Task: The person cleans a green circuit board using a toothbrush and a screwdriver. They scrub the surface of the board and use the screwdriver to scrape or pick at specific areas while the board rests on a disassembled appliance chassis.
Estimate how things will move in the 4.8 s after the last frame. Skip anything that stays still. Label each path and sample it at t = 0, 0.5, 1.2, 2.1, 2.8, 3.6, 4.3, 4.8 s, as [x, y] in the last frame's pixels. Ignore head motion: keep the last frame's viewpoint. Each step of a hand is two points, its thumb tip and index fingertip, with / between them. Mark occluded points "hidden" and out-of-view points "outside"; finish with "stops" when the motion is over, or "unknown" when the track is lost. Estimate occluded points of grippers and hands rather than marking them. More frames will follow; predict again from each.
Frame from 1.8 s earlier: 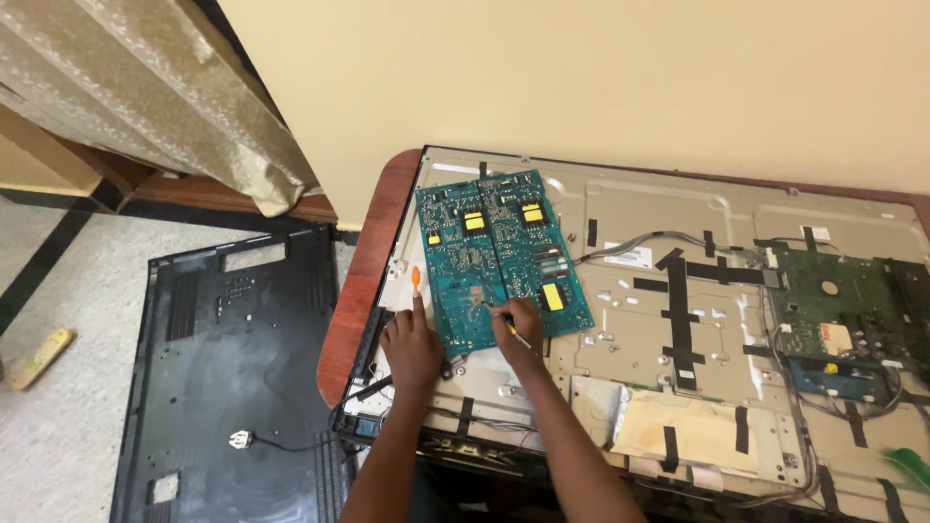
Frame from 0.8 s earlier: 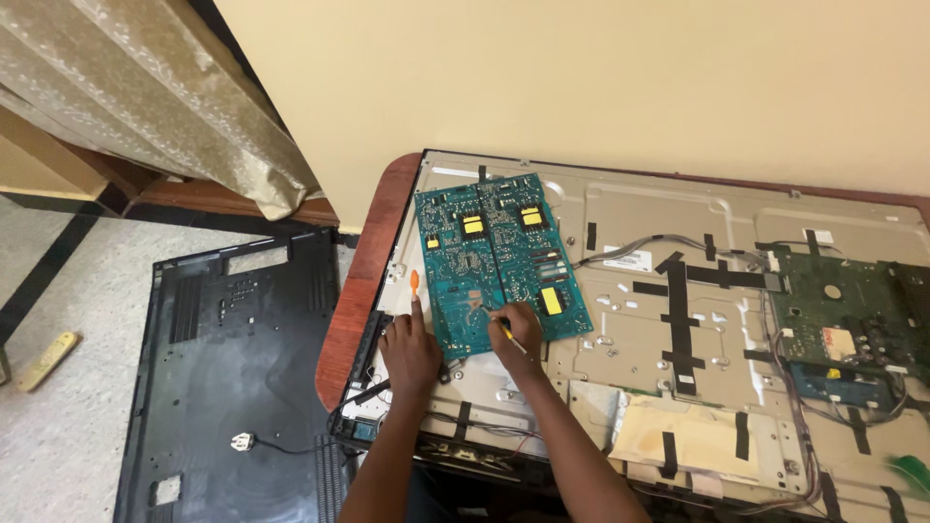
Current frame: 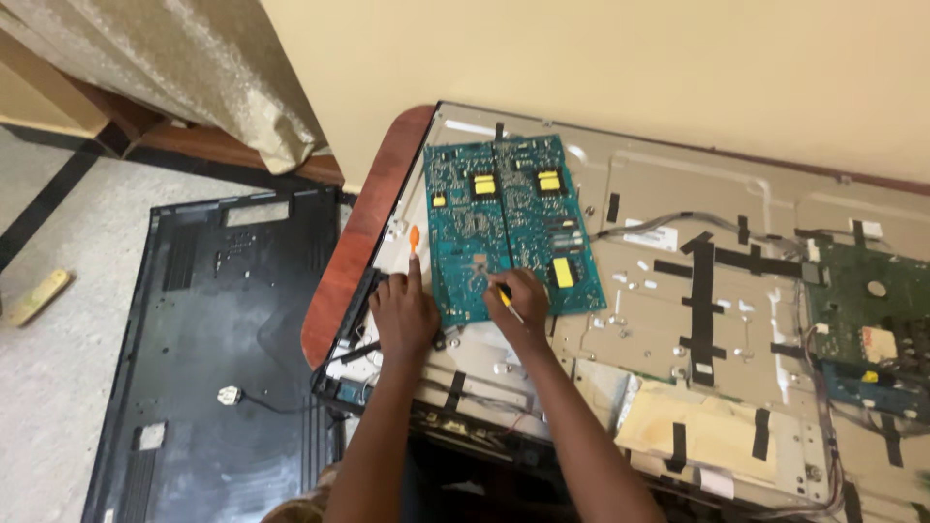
orange toothbrush: [414, 253] [412, 253] [411, 255] [413, 254] [456, 288] [451, 257] [477, 268] [480, 270]
yellow-handled screwdriver: [504, 298] [510, 300] [511, 301] [509, 298] [521, 297] [521, 287] stops
left hand: [419, 295]/[411, 258] [418, 294]/[410, 259] [418, 296]/[410, 260] [419, 296]/[410, 259] [445, 310]/[439, 297] [459, 295]/[457, 297] [477, 309]/[477, 310] [490, 301]/[489, 303]
right hand: [493, 288]/[494, 283] [498, 287]/[499, 283] [496, 291]/[495, 284] [497, 288]/[497, 281] [509, 281]/[511, 278] [512, 276]/[512, 272] stops

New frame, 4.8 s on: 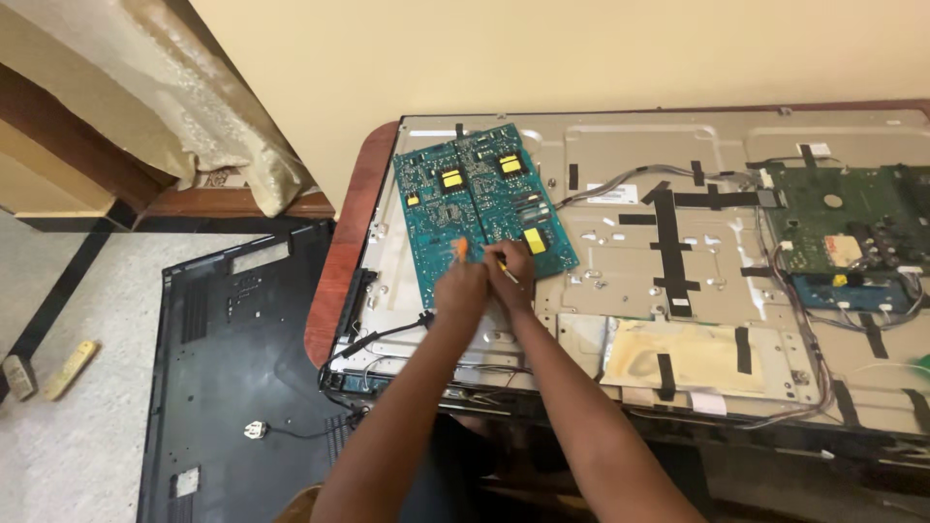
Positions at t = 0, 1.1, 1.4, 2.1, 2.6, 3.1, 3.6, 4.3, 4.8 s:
orange toothbrush: [461, 260] [455, 273] [453, 270] [442, 265] [434, 276] [431, 256] [436, 300] [419, 285] [418, 282]
yellow-handled screwdriver: [503, 267] [503, 272] [506, 272] [492, 271] [497, 271] [499, 269] [482, 279] [495, 281] [498, 279]
left hand: [475, 287]/[474, 290] [465, 294]/[462, 296] [457, 292]/[438, 278] [463, 286]/[456, 285] [417, 316]/[424, 279] [401, 275]/[423, 252] [429, 338]/[420, 300] [427, 323]/[406, 287] [428, 314]/[408, 285]
right hand: [488, 254]/[488, 251] [485, 255]/[484, 253] [488, 255]/[488, 253] [483, 257]/[482, 254] [484, 255]/[483, 254] [486, 256]/[486, 254] [470, 270]/[466, 266] [471, 271]/[470, 276] [472, 271]/[469, 277]

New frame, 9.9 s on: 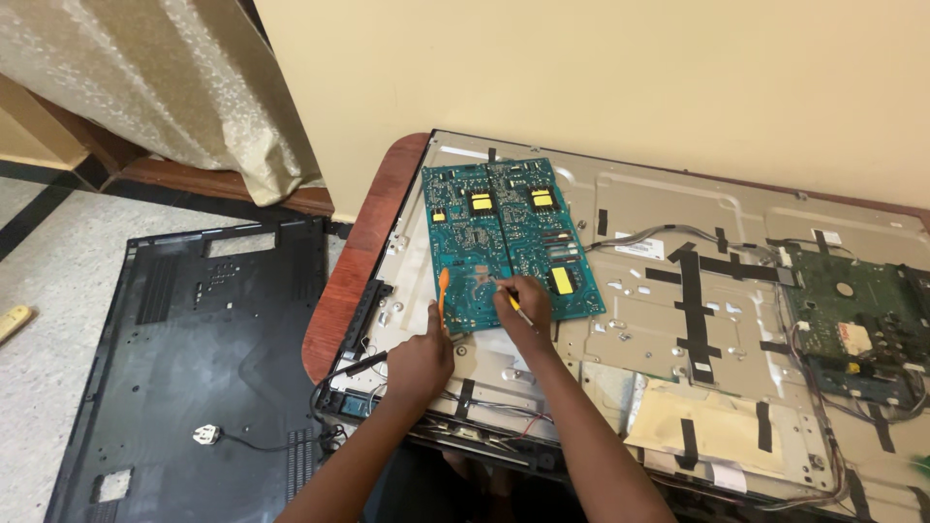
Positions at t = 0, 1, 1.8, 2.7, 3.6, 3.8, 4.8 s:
yellow-handled screwdriver: [514, 304] [512, 305] [500, 305] [484, 312] [505, 303] stops
right hand: [501, 291]/[500, 283] [498, 291]/[495, 287] [484, 294]/[484, 286] [468, 304]/[469, 293] [493, 296]/[493, 286] stops

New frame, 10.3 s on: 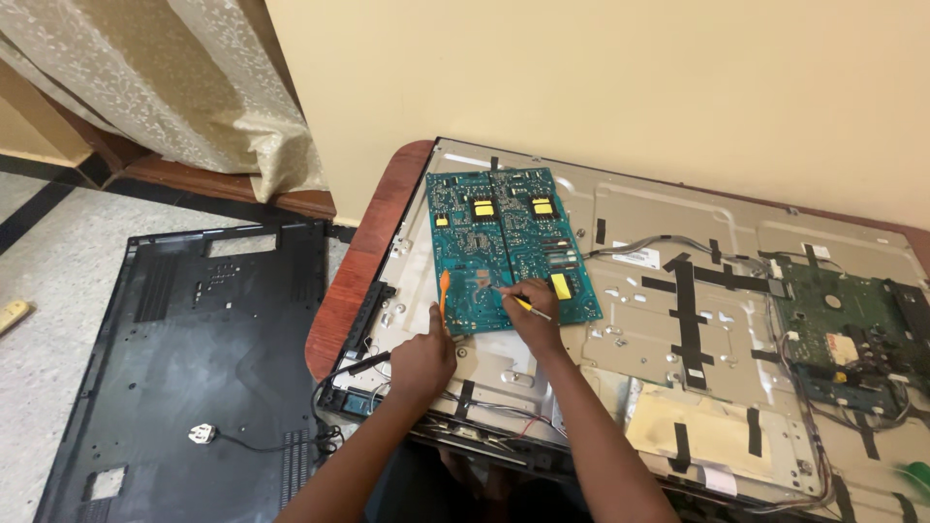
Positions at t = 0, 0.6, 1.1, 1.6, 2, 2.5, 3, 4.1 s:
yellow-handled screwdriver: [525, 305] [525, 304] [544, 304] [532, 289] [532, 294] [532, 297] [524, 296] [515, 297]
right hand: [507, 296]/[505, 294] [509, 297]/[506, 291] [528, 288]/[525, 276] [504, 278]/[506, 274] [505, 286]/[507, 283] [502, 289]/[504, 287] [499, 288]/[501, 283] [492, 291]/[495, 287]

